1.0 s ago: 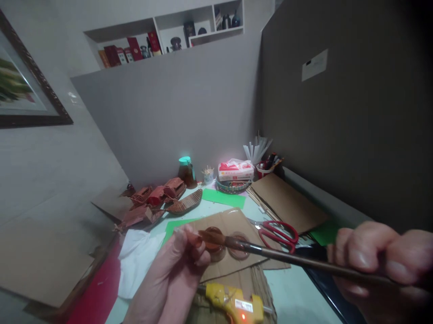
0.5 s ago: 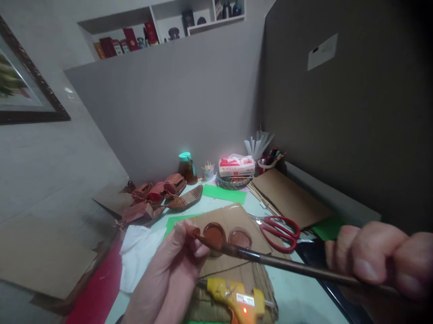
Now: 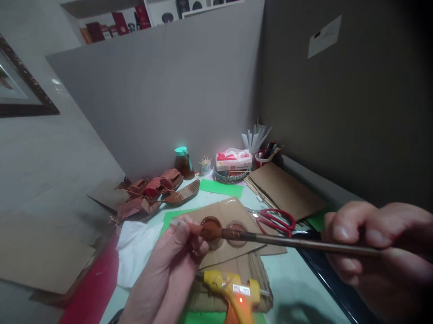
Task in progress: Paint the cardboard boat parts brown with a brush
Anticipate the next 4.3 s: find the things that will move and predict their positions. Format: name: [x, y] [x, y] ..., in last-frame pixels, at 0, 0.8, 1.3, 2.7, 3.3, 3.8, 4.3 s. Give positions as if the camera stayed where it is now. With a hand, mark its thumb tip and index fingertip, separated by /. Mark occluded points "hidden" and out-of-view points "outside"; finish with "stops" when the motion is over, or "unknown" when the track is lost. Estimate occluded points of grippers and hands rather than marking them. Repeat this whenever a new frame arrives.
long wooden paintbrush: [318, 246] [320, 235] [321, 234] [324, 229] [324, 219] [323, 232] [318, 241]
left hand: [188, 222]/[190, 221] [185, 220]/[192, 225] [185, 220]/[191, 223] [192, 222]/[199, 222] [187, 218]/[193, 220] [190, 222]/[192, 222] [202, 222]/[195, 228]
right hand: [363, 247]/[376, 245] [367, 221]/[363, 235] [358, 215]/[367, 236] [362, 207]/[353, 227] [331, 219]/[328, 215] [325, 222]/[322, 238] [315, 216]/[316, 263]

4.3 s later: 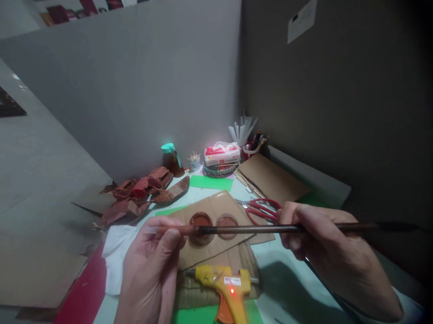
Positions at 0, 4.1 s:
long wooden paintbrush: [298, 229] [237, 128]
left hand: [181, 221]/[175, 228] outside/[68, 231]
right hand: [294, 204]/[297, 249] [242, 142]/[243, 138]

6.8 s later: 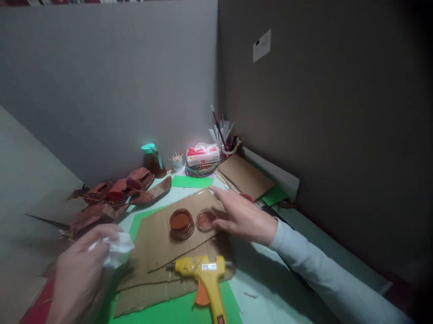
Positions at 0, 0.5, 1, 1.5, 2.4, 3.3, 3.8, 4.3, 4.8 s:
round clear jar lid: [206, 220] [206, 220] [207, 219] [202, 212] [180, 221] [179, 216] [179, 216] [179, 216] [175, 218]
white tissue: [116, 248] [162, 229] [166, 226] [165, 228] [164, 233] [155, 231] [160, 230] stops
left hand: [115, 240]/[115, 241] [179, 235]/[167, 203] [186, 235]/[174, 202] [183, 235]/[174, 204] [182, 244]/[177, 203] [177, 240]/[170, 204] [178, 239]/[172, 205] [179, 235]/[168, 202] [179, 235]/[169, 201]
right hand: [210, 217]/[205, 191] [204, 228]/[202, 209] [201, 224]/[199, 204] [193, 222]/[190, 196] [180, 236]/[170, 229] [167, 232]/[171, 208] [171, 239]/[167, 216] [174, 236]/[170, 215] [176, 236]/[160, 220]

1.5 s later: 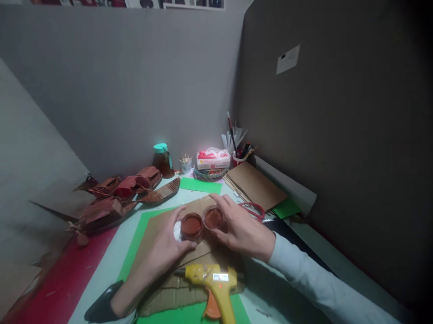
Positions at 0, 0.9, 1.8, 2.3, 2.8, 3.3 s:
round clear jar lid: [214, 219] [195, 225] [195, 219] stops
left hand: [194, 241]/[185, 207] [195, 250]/[191, 207] [192, 245]/[185, 207] [192, 244]/[186, 208] [192, 240]/[181, 205] [192, 240]/[182, 204]
right hand: [208, 228]/[205, 201] [195, 241]/[185, 233] [183, 236]/[186, 211] [186, 243]/[182, 219] [188, 241]/[185, 218] [191, 241]/[175, 223]

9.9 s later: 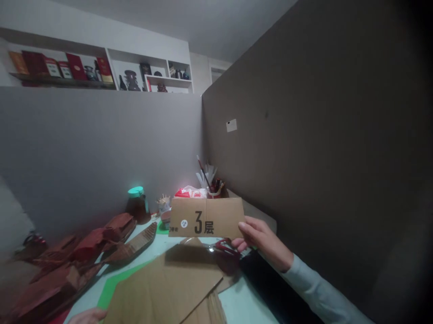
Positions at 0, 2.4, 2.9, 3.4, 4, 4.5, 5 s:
white tissue: hidden [134, 303] [134, 303] [134, 303] [134, 303] [141, 294] [141, 306]
cardboard rectangle with printed 3: [206, 219] [209, 241] stops

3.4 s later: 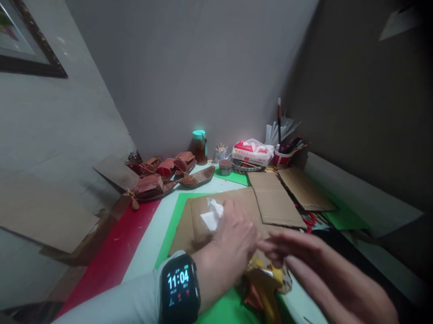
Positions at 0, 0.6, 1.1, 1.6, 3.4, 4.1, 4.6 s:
white tissue: [212, 214] [212, 214] [225, 214] [223, 222] hidden [330, 181] [312, 182]
creased cardboard piece: [304, 188] [304, 188] [304, 188] [304, 188] [304, 188] [308, 184] [222, 222]
left hand: [241, 230]/[239, 239] [228, 174]/[238, 169] unknown

